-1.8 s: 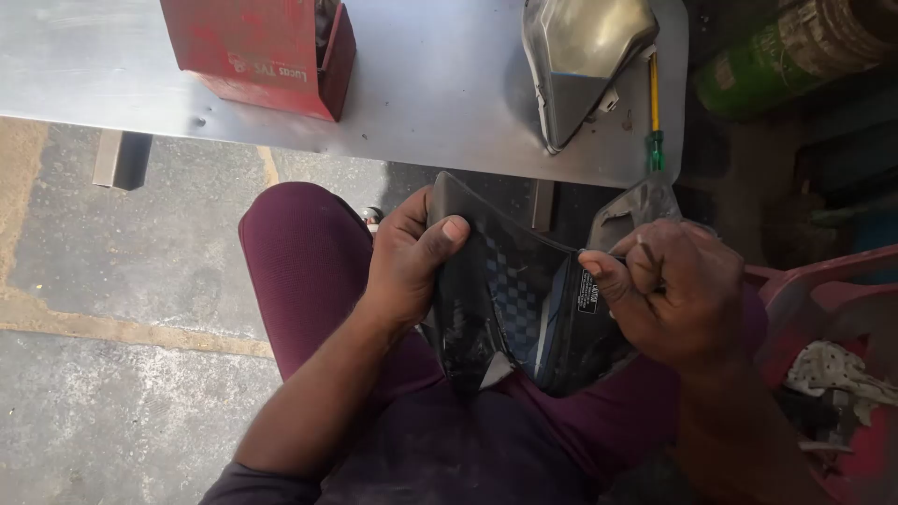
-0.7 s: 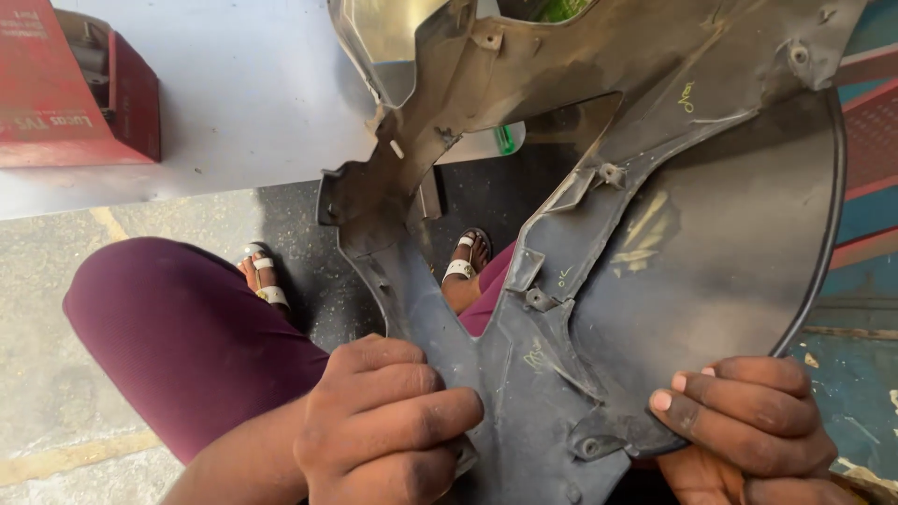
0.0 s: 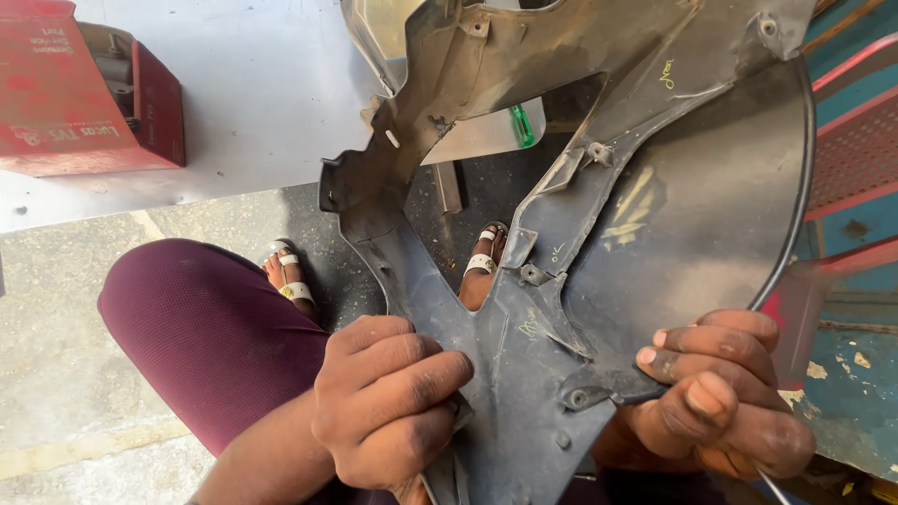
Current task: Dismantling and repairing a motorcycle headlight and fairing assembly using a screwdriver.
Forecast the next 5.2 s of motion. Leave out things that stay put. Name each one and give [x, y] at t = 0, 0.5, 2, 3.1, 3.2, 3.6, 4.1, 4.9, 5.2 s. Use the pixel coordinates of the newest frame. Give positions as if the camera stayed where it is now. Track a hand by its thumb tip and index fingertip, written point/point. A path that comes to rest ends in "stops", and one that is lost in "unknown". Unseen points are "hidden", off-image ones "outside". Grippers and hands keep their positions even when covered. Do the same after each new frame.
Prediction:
black plastic motorcycle headlight fairing: [572, 208] [492, 166] [403, 233] [400, 230] [398, 228] [380, 217] [406, 198] [408, 170] [415, 166]
green-handled screwdriver with bare steel shaft: [772, 485] [737, 417] [566, 300] [467, 386] [472, 393] [475, 370] [503, 347] stops
left hand: [468, 449]/[444, 403] outside/[396, 369] [421, 474]/[285, 382] [379, 390]/[357, 400] [385, 391]/[370, 409] [413, 389]/[397, 390] [440, 390]/[436, 355] [442, 373]/[450, 330] [458, 396]/[445, 342]
right hand: [658, 392]/[689, 395] [665, 361]/[682, 325] [526, 292]/[552, 321] [488, 405]/[468, 373] [494, 412]/[473, 376] [502, 413]/[480, 359] [526, 393]/[506, 339] [513, 356]/[505, 332] [514, 352]/[503, 330]

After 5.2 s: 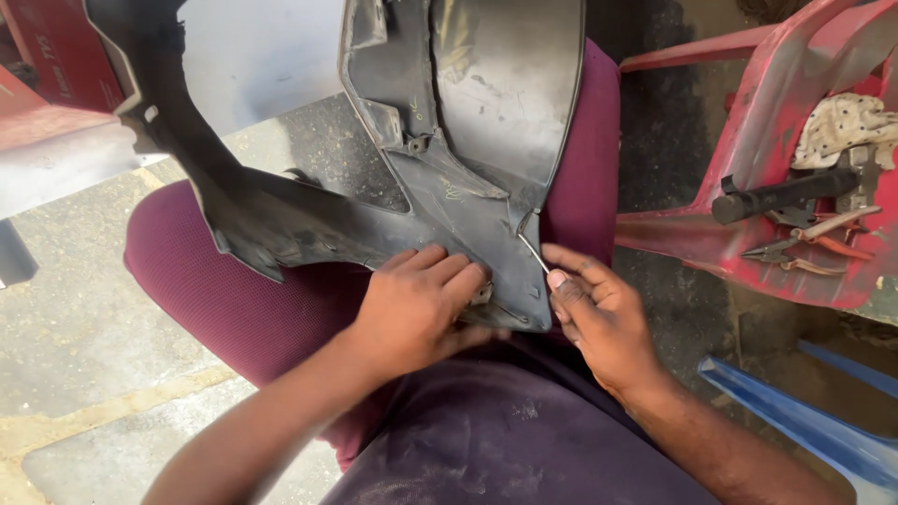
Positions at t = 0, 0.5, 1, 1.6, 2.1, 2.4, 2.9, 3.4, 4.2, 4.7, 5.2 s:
black plastic motorcycle headlight fairing: [404, 77] [425, 79] [411, 82] [400, 79] [393, 84] [389, 84] [386, 74] [381, 76] [387, 81] [389, 92] [388, 89]
green-handled screwdriver with bare steel shaft: [550, 274] [545, 276] [546, 261] [554, 247] [562, 231] [559, 222] [552, 225] [547, 204] [539, 198] [570, 224] [562, 220]
left hand: [497, 338]/[476, 284] [505, 245]/[534, 196] [516, 226]/[522, 178] [504, 207]/[520, 164] [506, 200]/[513, 161] [499, 202]/[512, 162] [508, 204]/[505, 151] [507, 197]/[505, 143] [505, 221]/[507, 175] [512, 227]/[515, 171] [511, 232]/[509, 174]
right hand: [557, 279]/[542, 255] [552, 284]/[531, 275] [548, 268]/[539, 248] [559, 252]/[556, 237] [568, 231]/[562, 219] [566, 226]/[557, 207] [553, 234]/[548, 218] [560, 215]/[547, 199] [569, 194]/[556, 186] [590, 248]/[572, 223] [570, 229]/[562, 218]

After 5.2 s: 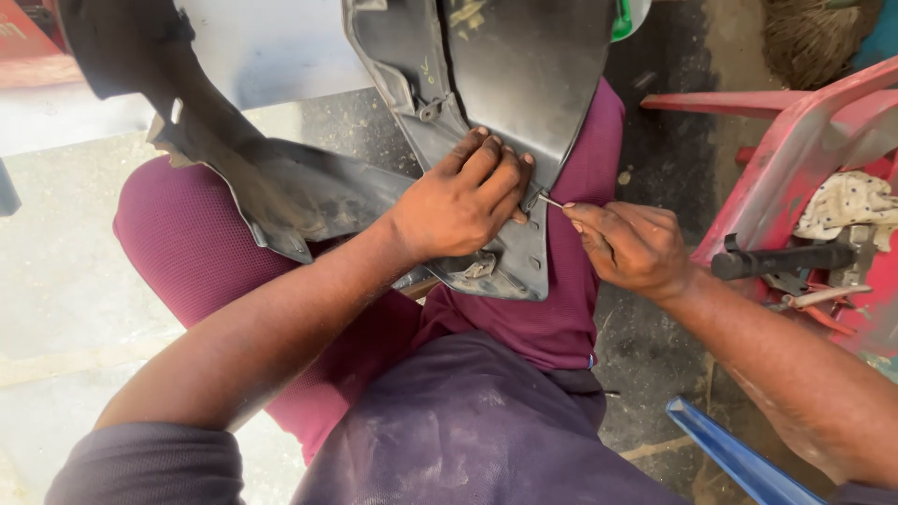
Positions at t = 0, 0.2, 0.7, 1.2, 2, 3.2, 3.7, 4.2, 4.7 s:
black plastic motorcycle headlight fairing: [415, 50] [416, 60] [428, 68] [431, 71] [430, 75] [428, 80] [437, 88] [439, 89] [436, 96]
green-handled screwdriver with bare steel shaft: [570, 210] [567, 209] [554, 212] [593, 233] [575, 236] [564, 231] [584, 253] [591, 264] [583, 253]
left hand: [518, 215]/[524, 157] [521, 219]/[525, 155] [522, 228]/[532, 167] [531, 244]/[533, 177] [522, 237]/[529, 173] [519, 246]/[528, 180] [517, 253]/[533, 195] [522, 246]/[534, 190] [524, 247]/[538, 191]
right hand: [576, 221]/[570, 208] [575, 219]/[570, 204] [547, 215]/[549, 199] [599, 249]/[602, 227] [575, 251]/[576, 236] [567, 241]/[576, 233] [587, 265]/[588, 248] [602, 282]/[601, 260] [599, 268]/[598, 245]

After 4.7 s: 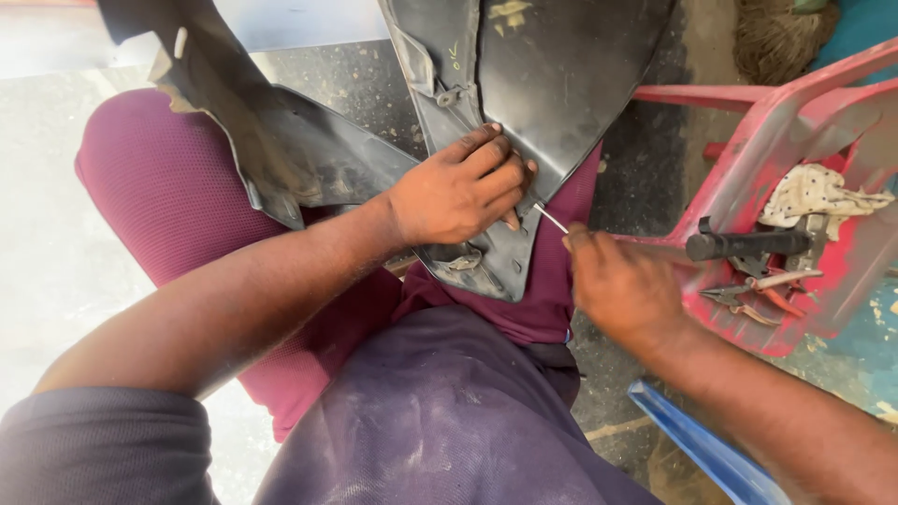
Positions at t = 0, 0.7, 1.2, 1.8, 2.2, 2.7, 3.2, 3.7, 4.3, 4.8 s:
black plastic motorcycle headlight fairing: [443, 49] [446, 52] [444, 51] [445, 37] [460, 38] [456, 26] [445, 89] outside [370, 33] [371, 64]
green-handled screwdriver with bare steel shaft: [568, 233] [573, 214] [550, 233] [565, 230] [573, 255] [625, 286] [799, 86] outside [565, 25] [544, 31]
left hand: [513, 221]/[535, 164] [512, 221]/[532, 169] [509, 225]/[528, 171] [509, 227]/[518, 178] [512, 226]/[524, 183] [539, 201]/[548, 152] [602, 115]/[579, 57] outside outside outside
right hand: [582, 249]/[584, 227] [571, 217]/[595, 219] [550, 249]/[563, 251] [562, 247]/[569, 235] [576, 274]/[587, 269] [578, 274]/[607, 291] [707, 128]/[756, 141] outside [557, 42]/outside [540, 47]/[547, 14]

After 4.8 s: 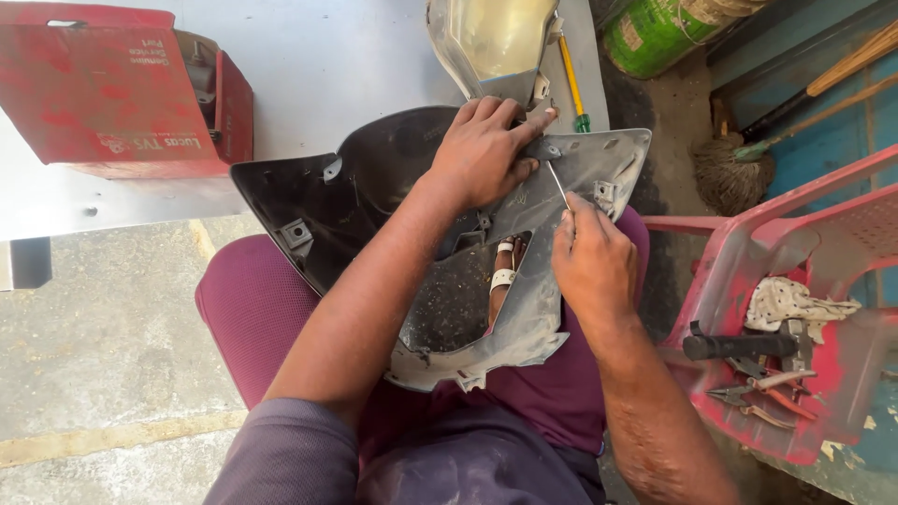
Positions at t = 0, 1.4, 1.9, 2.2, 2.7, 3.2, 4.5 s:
black plastic motorcycle headlight fairing: [435, 227] [434, 242] [434, 241] [428, 248] stops
green-handled screwdriver with bare steel shaft: [568, 206] [545, 203] [543, 199] [527, 209] [533, 196] [534, 207] [584, 190]
left hand: [529, 167]/[552, 108] [517, 194]/[532, 139] [518, 204]/[534, 145] [512, 194]/[527, 152] [515, 186]/[525, 155] [527, 203]/[533, 149] [539, 190]/[528, 148]
right hand: [567, 217]/[569, 195] [542, 190]/[537, 176] [542, 204]/[542, 183] [528, 200]/[529, 195] [534, 195]/[529, 185] [535, 207]/[536, 204] [582, 201]/[583, 183]

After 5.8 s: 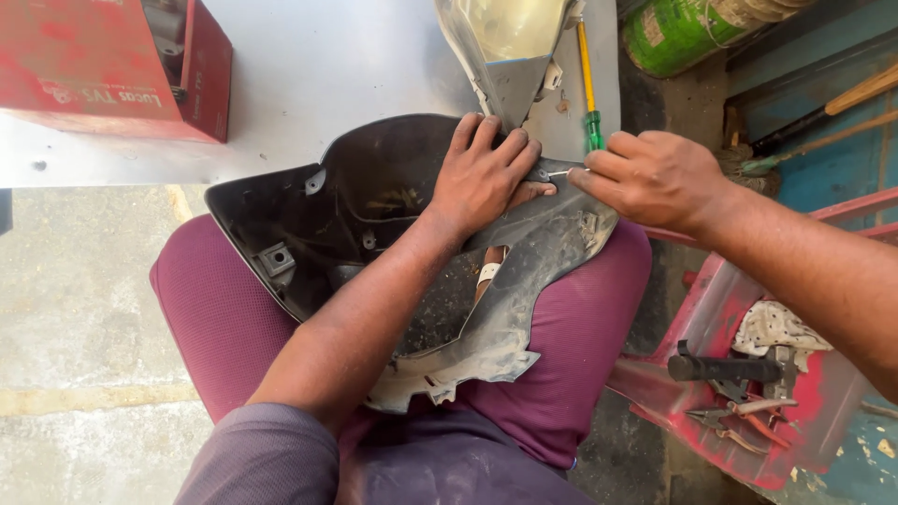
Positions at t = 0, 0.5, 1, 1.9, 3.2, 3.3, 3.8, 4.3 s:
black plastic motorcycle headlight fairing: [418, 241] [415, 240] [419, 243] [409, 242] [433, 224] [443, 232] [451, 221] [446, 226]
green-handled screwdriver with bare steel shaft: [572, 173] [552, 171] [549, 170] [544, 169] [661, 171] hidden hidden hidden
left hand: [550, 189]/[528, 142] [547, 189]/[525, 144] [537, 187]/[528, 146] [537, 180]/[509, 146] [447, 203]/[406, 128] [383, 197]/[324, 126] [297, 293]/[285, 199] [291, 314]/[300, 209]
right hand: [606, 188]/[579, 174] [587, 173]/[584, 166] [550, 166]/[558, 166] [552, 170]/[571, 160] [638, 177]/[657, 170] [629, 189]/[645, 183] [647, 235]/[653, 262] [690, 306]/[671, 279]

